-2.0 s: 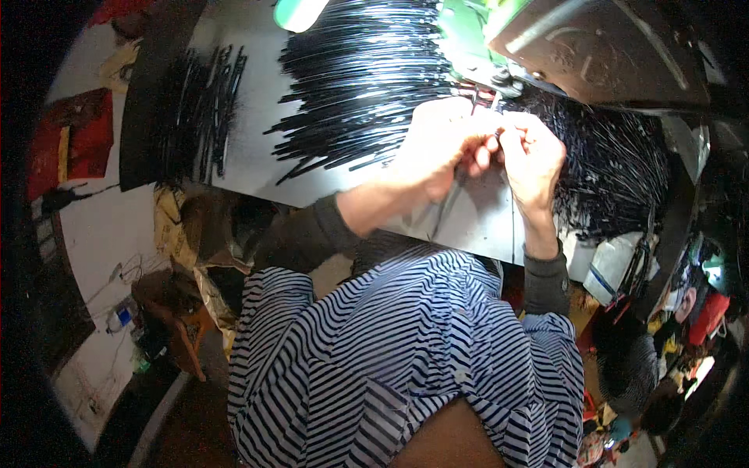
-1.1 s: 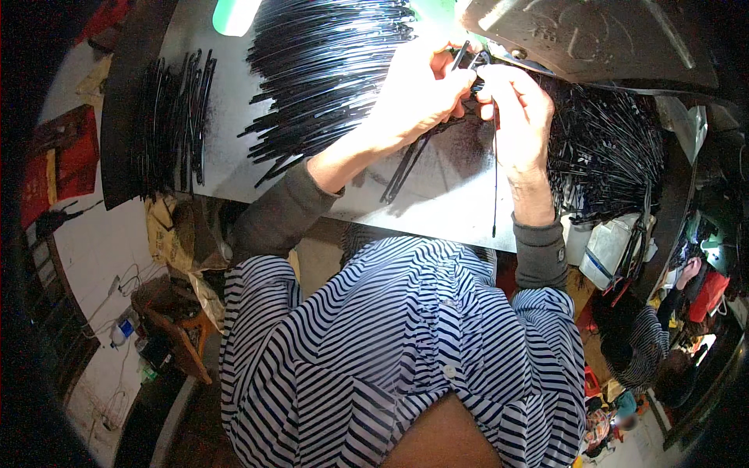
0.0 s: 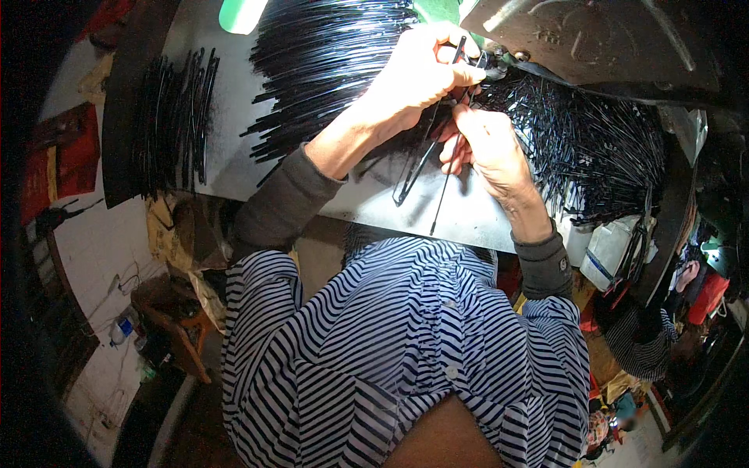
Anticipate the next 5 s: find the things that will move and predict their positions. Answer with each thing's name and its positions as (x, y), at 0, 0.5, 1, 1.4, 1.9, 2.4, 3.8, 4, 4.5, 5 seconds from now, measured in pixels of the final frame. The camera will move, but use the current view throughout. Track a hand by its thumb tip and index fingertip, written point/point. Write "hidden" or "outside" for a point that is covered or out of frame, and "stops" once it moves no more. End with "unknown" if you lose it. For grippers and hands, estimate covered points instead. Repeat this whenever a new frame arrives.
thin black tipped rod: (451, 167) (463, 159) (437, 139) hidden hidden hidden hidden hidden hidden hidden
bunch of thin black wires: hidden hidden hidden hidden hidden (547, 173) (537, 191) (531, 195) (491, 177) (479, 152)
left hand: (483, 77)/(477, 63) (482, 61)/(472, 55) (488, 65)/(483, 73) (275, 49)/(268, 37) (362, 130)/(346, 106) (392, 127)/(413, 104) (394, 125)/(410, 103) (392, 125)/(409, 102) (398, 126)/(410, 102) (393, 121)/(408, 97)
right hand: (458, 109)/(442, 138) (472, 94)/(457, 125) (463, 115)/(441, 146) (429, 158)/(412, 176) (500, 185)/(495, 179) (553, 222)/(566, 205) (538, 236)/(546, 232) (535, 237)/(543, 230) (520, 208)/(522, 198) (509, 170)/(509, 156)

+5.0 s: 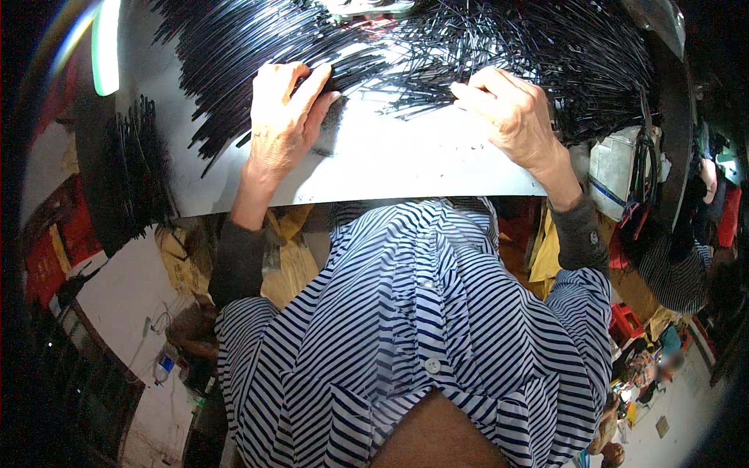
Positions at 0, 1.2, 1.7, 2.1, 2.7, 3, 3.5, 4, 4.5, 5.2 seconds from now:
bunch of thin black wires: (427, 96) (437, 108) (417, 80) (398, 82) (380, 80) stops
short black metal strut: hidden hidden hidden hidden hidden hidden (348, 102) (334, 107) (319, 106) (300, 96)
left hand: (326, 94)/(328, 65) (409, 128)/(416, 91) (357, 125)/(359, 103) (340, 127)/(337, 108) (347, 107)/(332, 91) (377, 109)/(352, 86) (353, 133)/(339, 117) (322, 125)/(317, 116) (304, 131)/(300, 122) (296, 124)/(293, 108)
right hand: (468, 106)/(461, 89) (475, 126)/(468, 112) (462, 99)/(457, 78) (447, 108)/(436, 81) (444, 101)/(436, 83) (441, 101)/(437, 82) (442, 100)/(437, 83) (437, 99)/(427, 80) (371, 110)/(373, 99) (366, 133)/(354, 123)

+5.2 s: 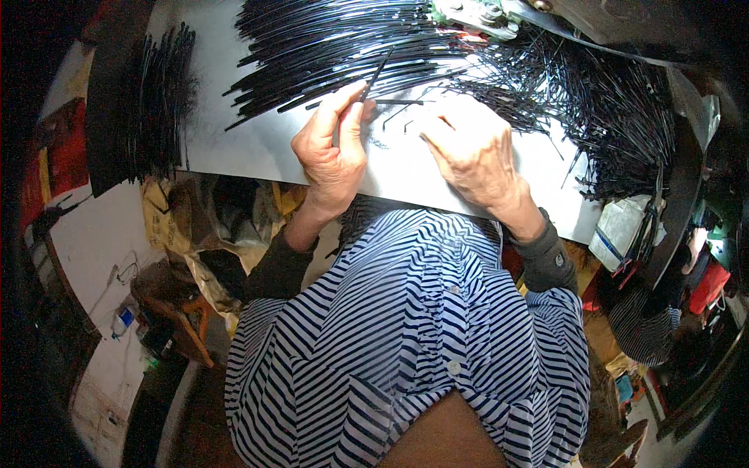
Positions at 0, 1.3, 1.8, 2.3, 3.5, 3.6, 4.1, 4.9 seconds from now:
short black metal strut: (373, 80) (378, 71) (379, 69) (386, 69) (430, 75) (445, 64) (452, 29) (470, 10)
thin hooked wire: hidden hidden hidden hidden (476, 118) (483, 95) (475, 42) (496, 23)
left hand: (359, 106)/(362, 88) (364, 92)/(367, 74) (357, 91)/(367, 73) (358, 92)/(371, 73) (411, 97)/(424, 85) (433, 85)/(445, 77) (435, 43)/(448, 25) (465, 31)/(472, 3)
right hand: (425, 137)/(418, 123) (474, 192)/(465, 178) (476, 170)/(477, 151) (461, 124)/(455, 109) (487, 132)/(482, 125) (488, 107)/(484, 105) (476, 60)/(477, 52) (501, 35)/(490, 27)

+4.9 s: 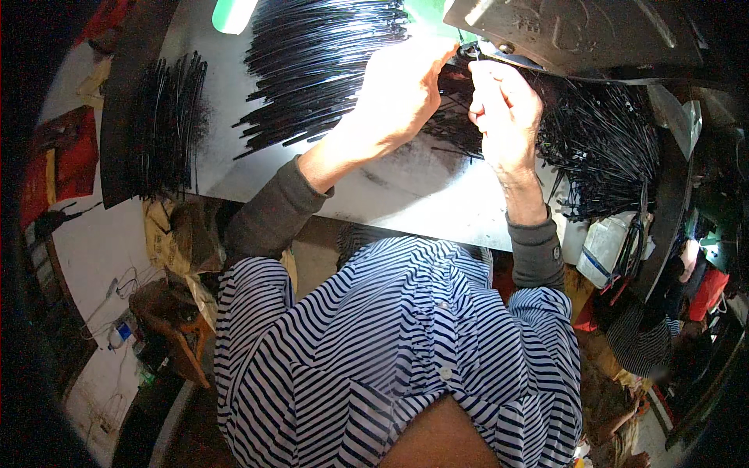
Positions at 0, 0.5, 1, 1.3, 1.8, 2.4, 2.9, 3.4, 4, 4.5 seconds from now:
short black metal strut: (452, 51) (454, 50) (459, 57) (460, 100) (465, 190) (459, 179) (456, 173) (485, 166) hidden hidden
thin hooked wire: (476, 61) (475, 59) (472, 59) (468, 85) (454, 124) (439, 164) (437, 158) (458, 153) hidden hidden
long black umbrella rib assembly: hidden hidden hidden hidden hidden (282, 132) (276, 156) (343, 167) (337, 152) (334, 111)
left hand: (446, 73)/(454, 44) (448, 72)/(450, 48) (425, 78)/(457, 54) (436, 102)/(456, 77) (356, 55)/(357, 43) (322, 35)/(330, 19) (293, 147)/(285, 151) (362, 165)/(352, 160) (365, 148)/(350, 129) (365, 95)/(369, 78)
right hand: (480, 72)/(471, 65) (477, 75)/(474, 71) (478, 74)/(468, 68) (474, 75)/(459, 77) (476, 195)/(479, 190) (458, 179)/(456, 170) (454, 171)/(454, 160) (473, 173)/(476, 168) (530, 207)/(531, 201) (421, 170)/(413, 168)

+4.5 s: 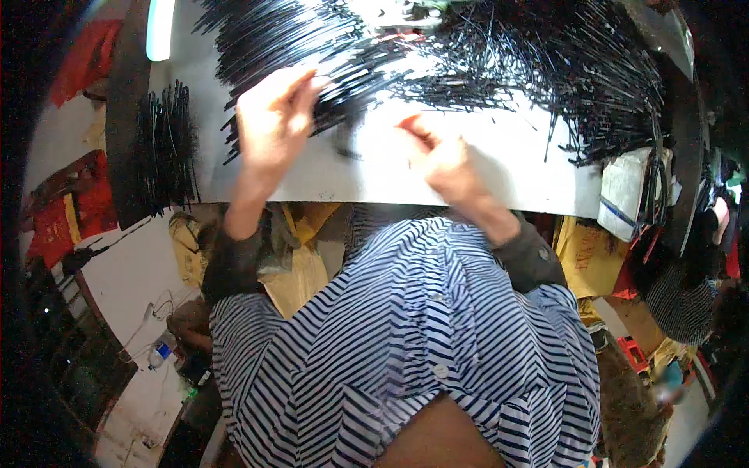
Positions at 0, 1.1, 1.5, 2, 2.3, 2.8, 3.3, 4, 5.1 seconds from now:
short black metal strut: hidden (439, 57) (446, 51) (444, 50) (449, 44) (398, 54) (444, 21) (451, 7) (452, 3)
thin hooked wire: hidden (415, 37) (428, 23) (428, 22) (429, 24) hidden hidden hidden hidden
long black umbrella rib assembly: (293, 99) (371, 40) (382, 24) (378, 26) (398, 27) (355, 61) (357, 41) (366, 11) (372, 10)
left hand: (318, 78)/(318, 61) (373, 54)/(377, 27) (378, 36)/(385, 14) (377, 41)/(379, 16) (366, 52)/(384, 12) (341, 70)/(356, 90) (311, 54)/(330, 44) (337, 11)/(361, 10) (341, 8)/(370, 1)
right hand: (390, 136)/(384, 136) (413, 59)/(414, 55) (423, 44)/(425, 43) (422, 45)/(423, 45) (425, 45)/(422, 48) (415, 38)/(398, 45) (499, 20)/(470, 24) (498, 6)/(467, 4) (502, 11)/(471, 8)

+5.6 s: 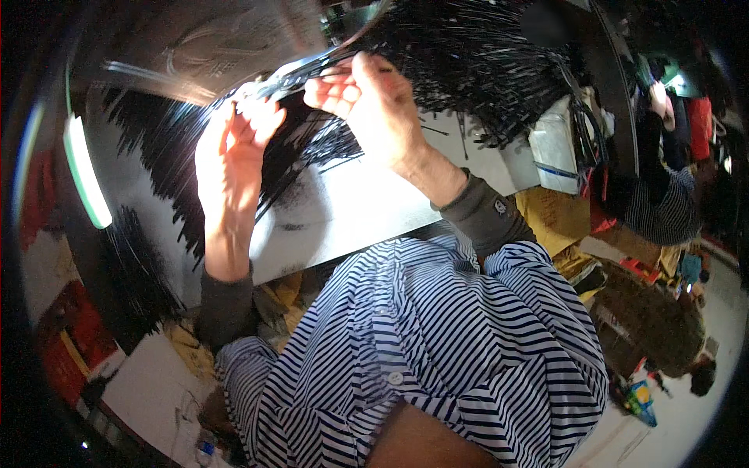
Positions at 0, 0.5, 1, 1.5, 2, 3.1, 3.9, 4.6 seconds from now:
long black umbrella rib assembly: (275, 84) (316, 147) (315, 195) (304, 233) (311, 230) (316, 222) (317, 222) (333, 218)
left hand: (216, 121)/(238, 103) (249, 149)/(261, 139) (261, 151)/(276, 147) (252, 171)/(263, 166) (267, 173)/(275, 155) (274, 168)/(285, 151) (273, 170)/(284, 156) (292, 160)/(305, 149)
right hand: (362, 58)/(334, 67) (456, 115)/(466, 119) (394, 114)/(402, 108) (284, 161)/(289, 150) (551, 129)/(574, 108) (661, 184)/(671, 175) (680, 230)/(695, 224) (691, 243)/(704, 239)

